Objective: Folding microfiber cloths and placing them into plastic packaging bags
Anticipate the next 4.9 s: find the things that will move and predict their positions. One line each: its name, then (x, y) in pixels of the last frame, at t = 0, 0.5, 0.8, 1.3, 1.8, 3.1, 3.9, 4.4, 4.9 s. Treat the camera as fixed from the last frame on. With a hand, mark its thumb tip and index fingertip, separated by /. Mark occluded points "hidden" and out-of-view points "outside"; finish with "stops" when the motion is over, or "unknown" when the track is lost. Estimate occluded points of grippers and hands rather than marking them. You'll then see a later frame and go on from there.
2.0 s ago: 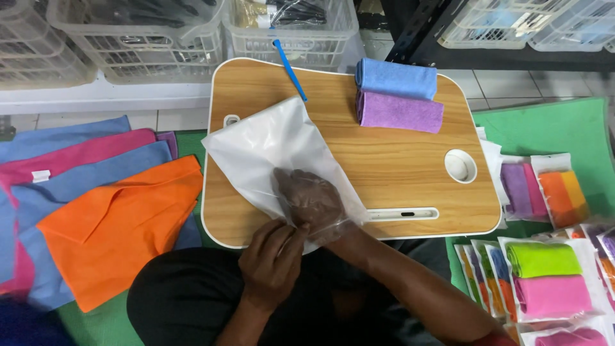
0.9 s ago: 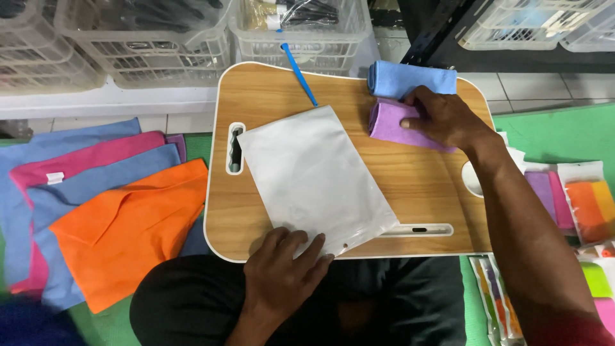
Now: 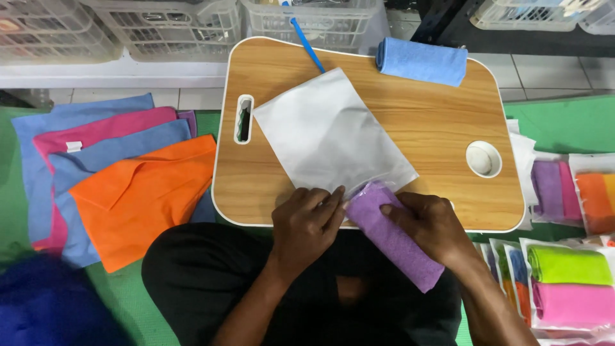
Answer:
white and clear plastic zip bag: (332, 139) (324, 131) (311, 139) (312, 139) (317, 141) (328, 140) (303, 103) (307, 106) (308, 113)
folded purple microfiber cloth: (394, 236) (346, 212) (340, 208) (326, 202) (341, 199) (319, 168) (294, 143) (280, 134) (276, 126)
left hand: (345, 199)/(345, 190) (340, 201)/(342, 189) (341, 202)/(343, 193) (334, 201)/(331, 186) (339, 205)/(340, 187) (271, 164)/(267, 132) (288, 148)/(284, 126) (302, 159)/(288, 124) (307, 155)/(291, 120)
right hand: (387, 217)/(394, 227) (349, 197)/(369, 218) (348, 200)/(350, 215) (382, 223)/(383, 191) (373, 233)/(376, 215) (363, 202)/(360, 178) (343, 162)/(327, 138) (319, 150)/(321, 133) (305, 144)/(311, 132)

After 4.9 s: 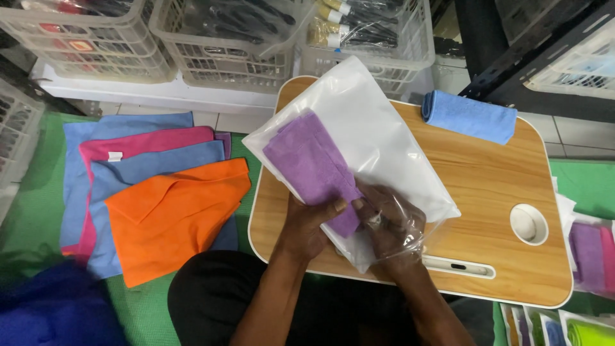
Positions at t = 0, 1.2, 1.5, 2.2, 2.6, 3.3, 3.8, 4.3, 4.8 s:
white and clear plastic zip bag: (350, 165) (349, 198) (348, 192) (351, 194) (353, 193) (347, 195) (340, 189) (340, 197) (338, 191)
folded purple microfiber cloth: (313, 171) (309, 185) stops
folded light blue microfiber cloth: (469, 117) (462, 117) (459, 118) (468, 130) (464, 295) (414, 284) (404, 256) (405, 263) (402, 258)
left hand: (345, 207)/(330, 168) (396, 272)/(389, 230) (395, 289)/(390, 237) (391, 275)/(388, 239) (393, 260)/(392, 236) (398, 261)/(401, 234) (399, 259)/(399, 229) (395, 252)/(403, 227) (392, 254)/(402, 234)
right hand: (345, 198)/(352, 186) (476, 123)/(476, 100) (465, 119)/(473, 107) (468, 124)/(478, 118) (463, 292)/(445, 273) (412, 269)/(415, 264) (413, 243)/(437, 236) (413, 276)/(406, 242) (407, 263)/(407, 231)

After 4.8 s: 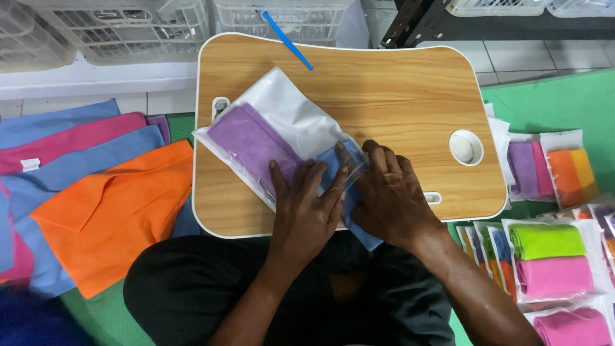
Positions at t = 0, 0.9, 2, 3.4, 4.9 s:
white and clear plastic zip bag: (281, 142) (287, 138) (287, 132) (278, 150) (256, 38)
folded purple microfiber cloth: (252, 146) (252, 146) (252, 146) (225, 146) (302, 76)
folded light blue microfiber cloth: (350, 194) (365, 195) (338, 155) (308, 143) (235, 56)
left hand: (341, 193)/(347, 171) (350, 190)/(350, 150) (361, 172)/(359, 157) (315, 150)/(307, 121) (228, 86)/(205, 23)
right hand: (360, 201)/(355, 171) (385, 231)/(402, 200) (370, 196)/(384, 177) (342, 172)/(339, 150) (305, 1)/(278, 7)

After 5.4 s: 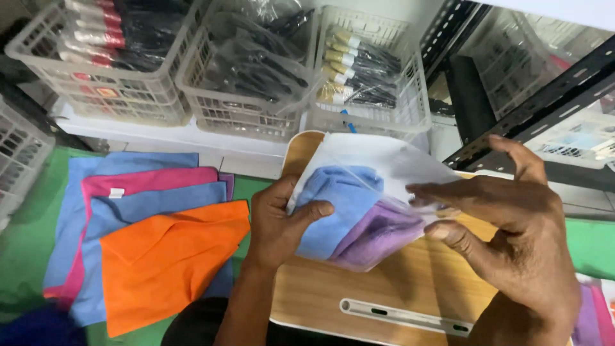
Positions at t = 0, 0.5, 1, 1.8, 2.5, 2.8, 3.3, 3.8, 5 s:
white and clear plastic zip bag: (370, 197) (380, 218) (361, 234) (473, 308) (460, 333) (401, 294) (338, 254) (338, 246) (357, 256)
folded purple microfiber cloth: (380, 234) (374, 262) (345, 285) outside outside outside (361, 284) (363, 271) (386, 276)
folded light blue microfiber cloth: (336, 208) (352, 226) (339, 235) (426, 285) (400, 339) (358, 308) (307, 271) (310, 264) (337, 274)
left hand: (329, 211)/(321, 192) (346, 239)/(337, 216) (338, 240)/(330, 215) (285, 267)/(300, 213) (424, 339)/(418, 295) (363, 253)/(362, 232) (291, 200)/(297, 195) (295, 199)/(299, 196) (324, 215)/(322, 231)
right hand: (418, 238)/(423, 212) (440, 230)/(427, 209) (442, 251)/(373, 260) (527, 286)/(520, 265) outside/(593, 312) (495, 282)/(500, 244) (411, 217)/(404, 204) (394, 210)/(388, 193) (380, 215)/(381, 201)

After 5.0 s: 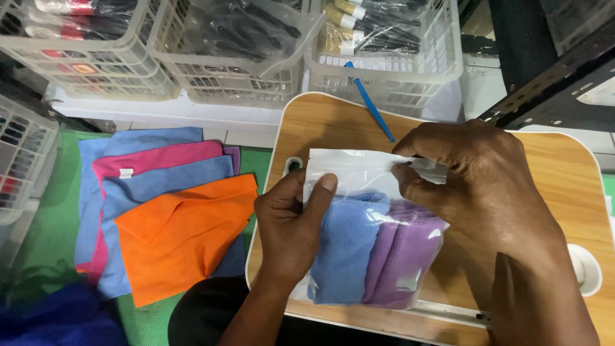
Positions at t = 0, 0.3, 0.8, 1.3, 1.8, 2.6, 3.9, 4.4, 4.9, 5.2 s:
white and clear plastic zip bag: (370, 229) (376, 233) (388, 237) (388, 242) (398, 247) (386, 246) outside hidden hidden hidden
folded purple microfiber cloth: (404, 256) (410, 260) (417, 267) (419, 270) (425, 276) (421, 268) outside hidden hidden hidden
folded light blue microfiber cloth: (346, 250) (353, 254) (364, 257) (366, 259) (374, 266) (364, 262) outside hidden hidden hidden
left hand: (329, 183)/(328, 201) (341, 190)/(344, 185) (352, 193)/(354, 197) (357, 195)/(362, 188) (362, 203)/(357, 215) (354, 208)/(346, 169) outside outside/(376, 333) (119, 280)/(117, 273) (158, 210)/(138, 195)
right hand: (399, 178)/(400, 160) (395, 188)/(394, 159) (383, 188)/(384, 162) (378, 195)/(380, 169) (367, 202)/(369, 172) (400, 185)/(394, 183) outside unknown

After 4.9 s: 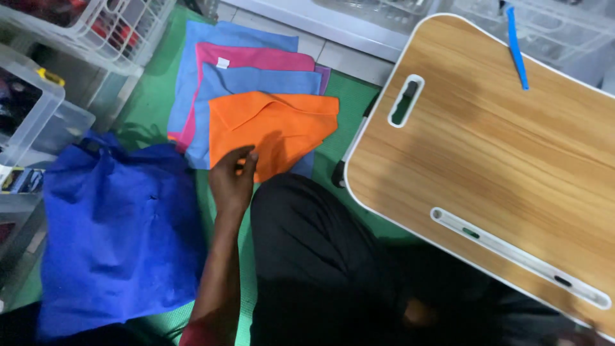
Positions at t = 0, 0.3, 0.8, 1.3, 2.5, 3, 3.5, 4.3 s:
orange microfiber cloth: (269, 130) (269, 130) (271, 143) (385, 89) outside outside (538, 271) (512, 214)
thin blue plastic tool: (517, 50) (517, 50) (517, 50) (517, 50) (517, 50) (517, 50) (517, 50) (542, 37)
left hand: (254, 154)/(252, 148) (273, 116)/(264, 97) (259, 111)/(260, 116) outside outside outside (495, 127)/(496, 117) (471, 143)/(479, 107)
right hand: (506, 342)/(515, 321) (373, 319)/(367, 288) (283, 132)/(275, 96) (574, 135)/(569, 113) outside outside outside (546, 55)/(548, 35)

